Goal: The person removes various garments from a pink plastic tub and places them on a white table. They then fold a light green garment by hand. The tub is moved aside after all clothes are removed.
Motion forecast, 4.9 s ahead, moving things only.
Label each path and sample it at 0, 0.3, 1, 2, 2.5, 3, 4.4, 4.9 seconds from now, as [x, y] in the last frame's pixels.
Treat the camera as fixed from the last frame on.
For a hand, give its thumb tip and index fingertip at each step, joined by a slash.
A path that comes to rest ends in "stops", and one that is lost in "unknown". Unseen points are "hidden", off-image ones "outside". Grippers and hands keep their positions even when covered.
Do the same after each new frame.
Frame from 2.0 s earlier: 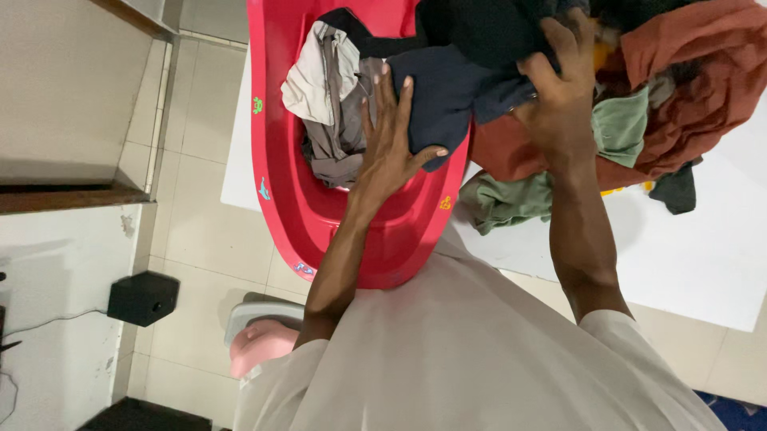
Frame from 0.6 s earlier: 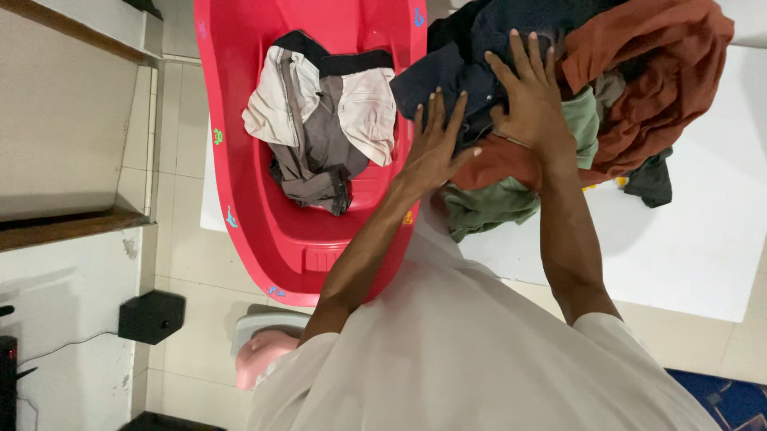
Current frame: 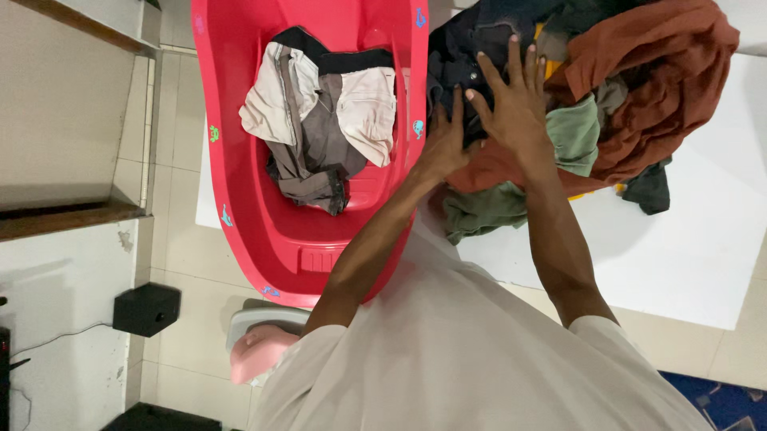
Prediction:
dark navy garment: [477, 57] [476, 58] [470, 62] [462, 69] [462, 69] [462, 69] [462, 69] hidden
grey and white shorts: [320, 116] [320, 116] [320, 116] [315, 114] [319, 110] [315, 109] [405, 86] [473, 74]
left hand: [482, 144]/[453, 86] [484, 150]/[460, 97] [482, 182]/[474, 135] [325, 158]/[289, 118] [314, 164]/[287, 111] [310, 150]/[296, 104] [400, 137]/[397, 99] [443, 110]/[443, 66]
right hand: [470, 92]/[482, 55] [466, 88]/[469, 55] [463, 82]/[467, 51] [351, 156]/[314, 107] [349, 121]/[334, 110] [351, 124]/[334, 94] [433, 82]/[448, 48] [496, 94]/[511, 49]

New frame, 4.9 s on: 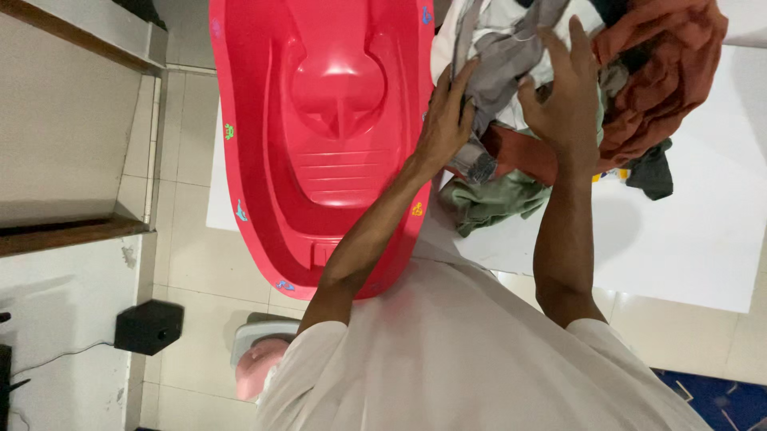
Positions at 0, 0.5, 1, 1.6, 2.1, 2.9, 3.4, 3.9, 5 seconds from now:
pink plastic baby tub: [330, 110] [330, 110] [330, 110] [330, 110] [330, 110] [332, 134] [328, 138] [294, 130] [277, 111]
grey and white shorts: [501, 62] [491, 58] [490, 56] [495, 76] [495, 76] [495, 76] [495, 76] [495, 76] hidden
left hand: [470, 100]/[472, 55] [490, 120]/[469, 71] [487, 115]/[460, 73] [478, 117]/[466, 73] [357, 145]/[328, 106] [254, 184]/[219, 163] [247, 186]/[213, 161] [209, 190]/[170, 162] [196, 169]/[148, 151]
right hand: [525, 80]/[540, 34] [482, 91]/[501, 52] [480, 92]/[498, 53] [486, 93]/[510, 50] [410, 175]/[435, 128] [417, 182]/[442, 153] [413, 189]/[427, 154] [387, 177]/[393, 139] [374, 145]/[379, 107]

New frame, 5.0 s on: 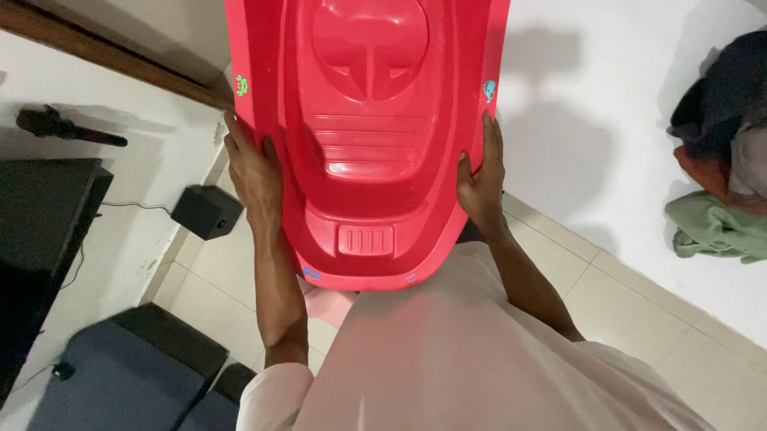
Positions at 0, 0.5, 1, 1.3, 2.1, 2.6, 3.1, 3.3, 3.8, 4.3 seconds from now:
pink plastic baby tub: [367, 90] [367, 93] [373, 104] [372, 119] [377, 106] [418, 109] [444, 114] [441, 114] [442, 116] [451, 116]
left hand: [268, 138]/[223, 110] [264, 139]/[231, 112] [269, 138]/[241, 106] [266, 138]/[240, 112] [283, 110]/[265, 83] [328, 111]/[325, 79] [352, 119]/[358, 91] stops
right hand: [466, 154]/[487, 113] [461, 153]/[479, 115] [453, 174]/[486, 143] [443, 195]/[480, 173] [395, 227]/[426, 209] [408, 219]/[441, 209] [414, 203]/[442, 199] [416, 195]/[443, 191] [414, 192]/[439, 186] [423, 191]/[448, 183]

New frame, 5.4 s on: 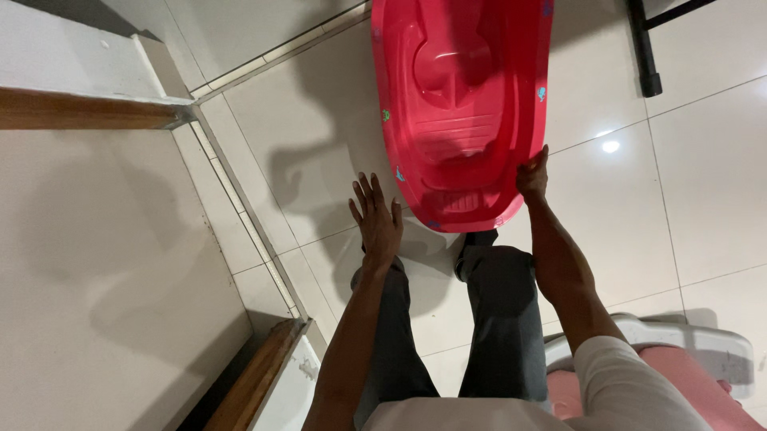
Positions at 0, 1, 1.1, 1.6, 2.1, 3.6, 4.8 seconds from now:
pink plastic baby tub: [460, 93] [453, 178] [453, 178] [453, 178] [453, 178] hidden hidden
left hand: [397, 199]/[372, 176] [394, 276]/[370, 240] [391, 288]/[368, 250] [393, 368]/[358, 316] [557, 427]/[536, 376] outside unknown
right hand: [516, 161]/[550, 136] [444, 284]/[466, 244] [426, 317]/[450, 271] outside outside unknown

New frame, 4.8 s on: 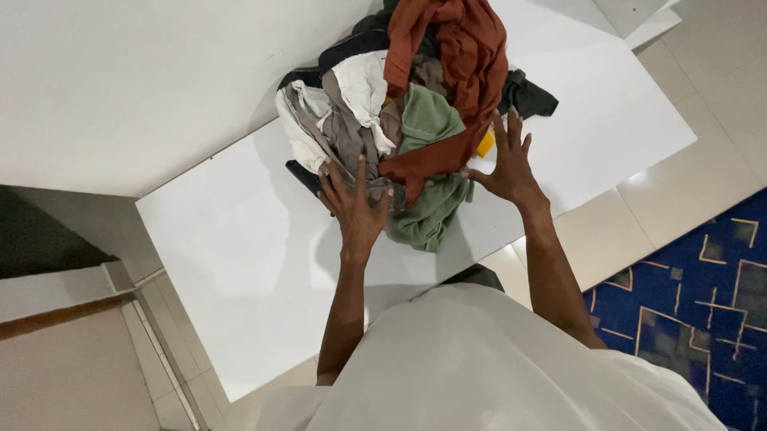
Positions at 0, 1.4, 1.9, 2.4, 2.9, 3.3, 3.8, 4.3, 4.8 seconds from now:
dark navy garment: [307, 178] [320, 181] [323, 188] [306, 201] [279, 208] [266, 206] [261, 217] [255, 224] [248, 224]
grey and white shorts: [338, 117] [335, 111] [330, 114] [311, 129] [287, 151] [282, 163] [274, 171] [268, 181] [260, 183]
pile of mixed clothes: [422, 114] [408, 97] [405, 101] [387, 117] [362, 125] [353, 128] [342, 130] [336, 140] [325, 142]
left hand: [392, 191]/[361, 158] [436, 156]/[383, 132] [431, 162]/[380, 136] [408, 178]/[357, 153] [378, 185]/[328, 165] [426, 171]/[382, 145] [380, 185]/[339, 167] [365, 197]/[315, 177] [359, 194]/[308, 181]
right hand: [461, 179]/[496, 113] [477, 81]/[464, 52] [472, 90]/[464, 61] [453, 116]/[443, 84] [429, 139]/[416, 99] [410, 133]/[398, 111] [393, 142]/[393, 96] [425, 160]/[382, 129] [405, 163]/[371, 131]

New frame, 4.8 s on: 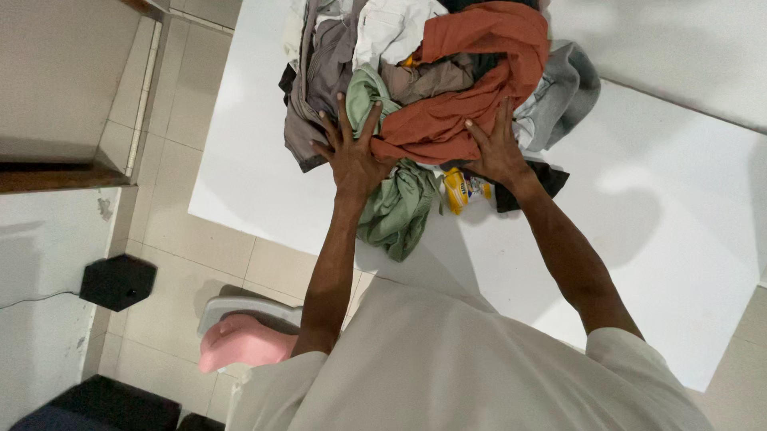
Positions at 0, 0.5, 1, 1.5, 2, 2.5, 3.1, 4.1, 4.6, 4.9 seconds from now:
dark navy garment: [288, 79] [271, 73] [271, 66] stops
grey and white shorts: [336, 57] [319, 49] [315, 42] [311, 48] [310, 61] stops
pile of mixed clothes: [422, 86] [406, 75] [403, 70] [401, 71] [402, 71] [400, 80] [401, 73] [417, 86] stops
left hand: [407, 160]/[381, 105] [394, 149]/[364, 96] [391, 143]/[359, 91] [390, 133]/[356, 87] [405, 176]/[363, 127] [385, 190]/[379, 157] [350, 150]/[359, 134] [462, 235]/[467, 224] [474, 256]/[477, 242] [448, 218]/[457, 233]
right hand: [457, 170]/[466, 119] [449, 160]/[450, 112] [442, 157]/[444, 107] [435, 151]/[440, 101] [446, 163]/[460, 102] [464, 164]/[477, 130] [452, 148]/[464, 112] [423, 255]/[417, 207] [419, 292]/[424, 275] [405, 251]/[424, 257]

